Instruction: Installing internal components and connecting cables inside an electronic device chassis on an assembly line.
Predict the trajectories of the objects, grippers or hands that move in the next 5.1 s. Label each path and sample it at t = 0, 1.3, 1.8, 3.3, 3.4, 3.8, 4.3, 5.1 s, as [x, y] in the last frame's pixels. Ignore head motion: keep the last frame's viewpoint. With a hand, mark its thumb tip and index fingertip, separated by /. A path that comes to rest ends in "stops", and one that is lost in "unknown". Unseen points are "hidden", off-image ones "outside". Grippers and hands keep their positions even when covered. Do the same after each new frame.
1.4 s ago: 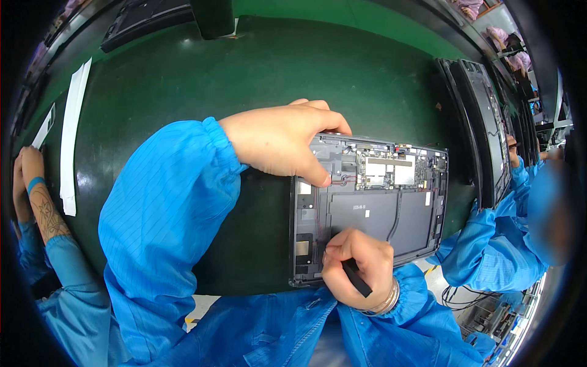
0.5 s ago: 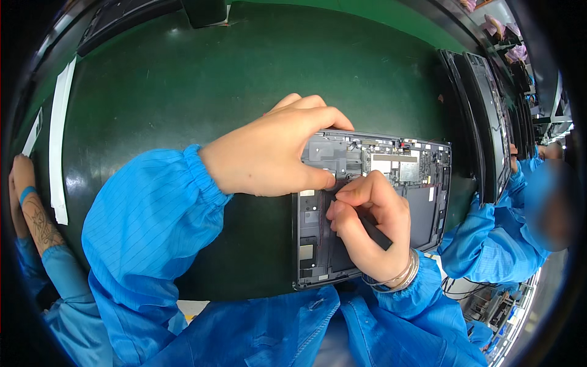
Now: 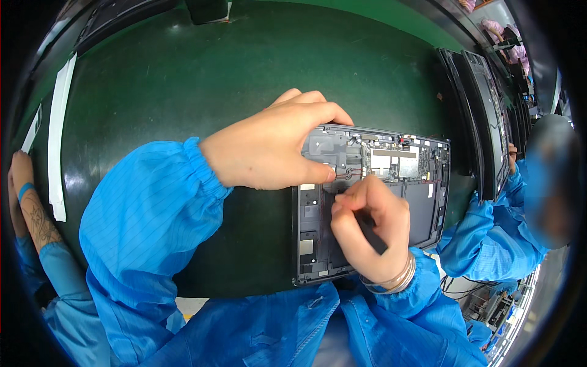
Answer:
open tablet chassis with circuit board: [374, 202] outside outside stops
open tablet chassis with circuit board: [485, 121] [485, 121] [483, 119] [376, 207] stops
black tweezers: [369, 228] hidden hidden hidden hidden hidden [396, 222] [376, 225]
left hand: [319, 171]/[344, 130] [287, 100]/[296, 65] [443, 46]/[435, 35] [345, 186]/[343, 177] [344, 185]/[336, 182] [337, 187]/[330, 186] [334, 188]/[328, 188] [329, 192]/[335, 184]
right hand: [335, 209]/[348, 211] outside [501, 180]/[502, 187] [546, 232]/[544, 225] [477, 361]/[476, 356] [458, 360]/[483, 335] [365, 224]/[381, 211] [366, 235]/[370, 224]

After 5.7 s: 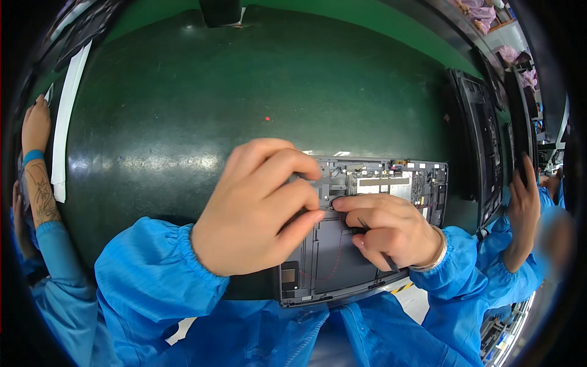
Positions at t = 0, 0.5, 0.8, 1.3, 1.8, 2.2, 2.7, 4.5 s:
black tweezers: [378, 246] hidden hidden hidden hidden hidden [374, 253] [336, 298]
left hand: [304, 215]/[307, 210] [295, 215]/[296, 209] [281, 213]/[283, 206] [290, 263]/[287, 252] [288, 261]/[283, 258] [287, 259]/[284, 251] [295, 222]/[296, 219] [286, 199]/[299, 150]
right hand: [350, 243]/[355, 234] [330, 256]/[333, 249] [322, 259]/[323, 251] [313, 259]/[312, 254] [312, 250]/[317, 248] [334, 251]/[332, 241] [352, 251]/[357, 244] [312, 285]/[316, 280]

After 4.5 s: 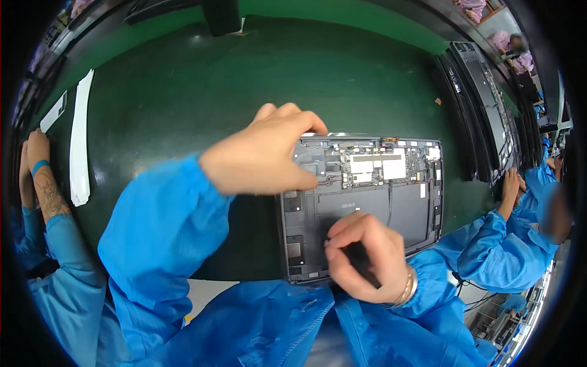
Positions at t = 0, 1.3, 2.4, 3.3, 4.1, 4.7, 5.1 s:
open tablet chassis with circuit board: [365, 205] [365, 205] [365, 205] [330, 12] outside stops
open tablet chassis with circuit board: [485, 106] [485, 106] [485, 106] [485, 106] [479, 105] [428, 149] [392, 193]
black tweezers: [360, 258] [359, 244] [337, 285] hidden hidden hidden [468, 241]
left hand: [308, 174]/[316, 133] [307, 181]/[328, 139] [297, 181]/[319, 140] [208, 76]/[213, 61] [440, 41]/[436, 37] [342, 158]/[338, 120] [304, 213]/[310, 200]
right hand: [336, 249]/[340, 240] [324, 230]/[333, 223] [313, 261]/[328, 267] [344, 44]/[366, 32] [497, 159]/[498, 163] [467, 237]/[464, 233] [469, 222]/[468, 221]

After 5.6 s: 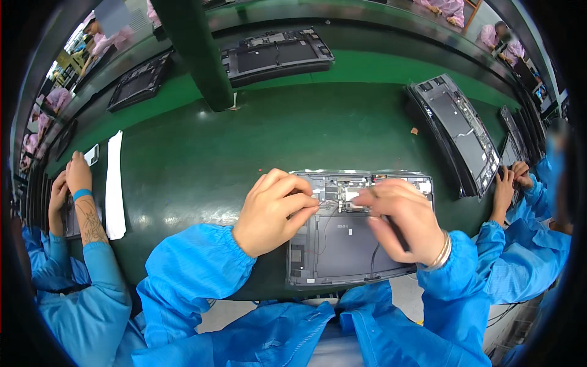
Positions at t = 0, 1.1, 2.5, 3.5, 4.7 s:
black tweezers: [396, 232] [337, 218] [348, 231] [343, 229] hidden
left hand: [312, 210]/[312, 203] [315, 219]/[320, 209] [314, 212]/[315, 206] [315, 219]/[319, 209] [298, 249]/[297, 237]
right hand: [375, 219]/[379, 209] [338, 239]/[333, 225] [347, 244]/[342, 229] [338, 238]/[330, 222] [320, 253]/[314, 240]

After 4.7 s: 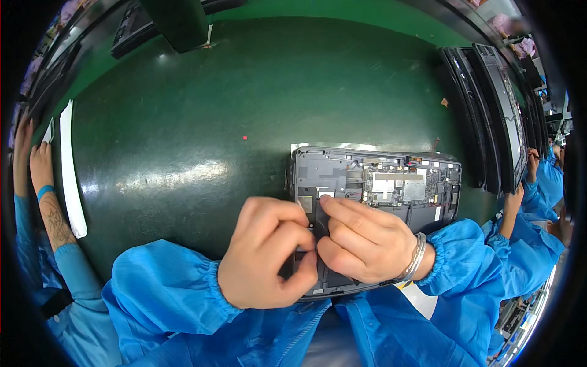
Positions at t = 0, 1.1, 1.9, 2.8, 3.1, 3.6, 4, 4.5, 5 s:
black tweezers: hidden [375, 228] [378, 240] [373, 187] [364, 198] [423, 211] [387, 187] [366, 177] [369, 179]
left hand: [304, 251]/[305, 241] [317, 254]/[321, 240] [330, 218]/[333, 214] [322, 203]/[321, 203] [320, 202]/[323, 197] [315, 198]/[326, 179] [315, 197]/[324, 179] [311, 197]/[320, 179] [315, 199]/[325, 182]
right hand: [331, 255]/[325, 241] [367, 241]/[365, 226] [363, 243]/[359, 230] [348, 190]/[355, 175] [349, 191]/[345, 174] [384, 198]/[406, 192] [359, 196]/[374, 174] [343, 193]/[352, 158] [345, 189]/[357, 159]

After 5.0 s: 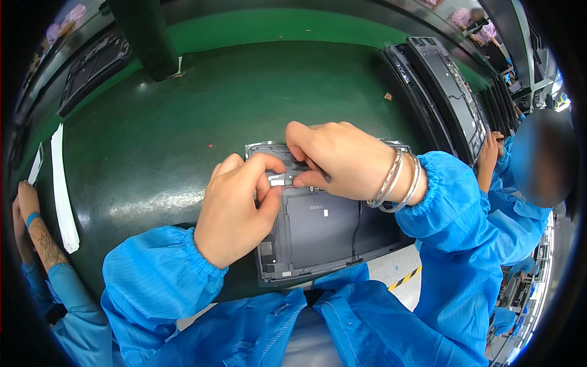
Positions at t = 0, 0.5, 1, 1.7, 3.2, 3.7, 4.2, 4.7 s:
open tablet chassis with circuit board: [332, 209] [332, 209] [332, 209] [332, 209] [332, 209] [332, 209] [332, 209] [318, 162]
black tweezers: [317, 169] [329, 174] [332, 267] [318, 266] [308, 222] [314, 221] [321, 272] [365, 209]
left hand: [273, 191]/[279, 175] [269, 190]/[275, 173] [276, 185]/[291, 143] [279, 186]/[293, 145] [277, 185]/[294, 144] [277, 185]/[294, 143] [279, 187]/[294, 143] [246, 126]/[255, 77]
right hand: [299, 181]/[303, 153] [299, 178]/[312, 150] [307, 256]/[306, 249] [293, 247]/[300, 246] [288, 214]/[297, 213] [290, 209]/[298, 208] [303, 261]/[305, 262] [347, 212]/[355, 182]

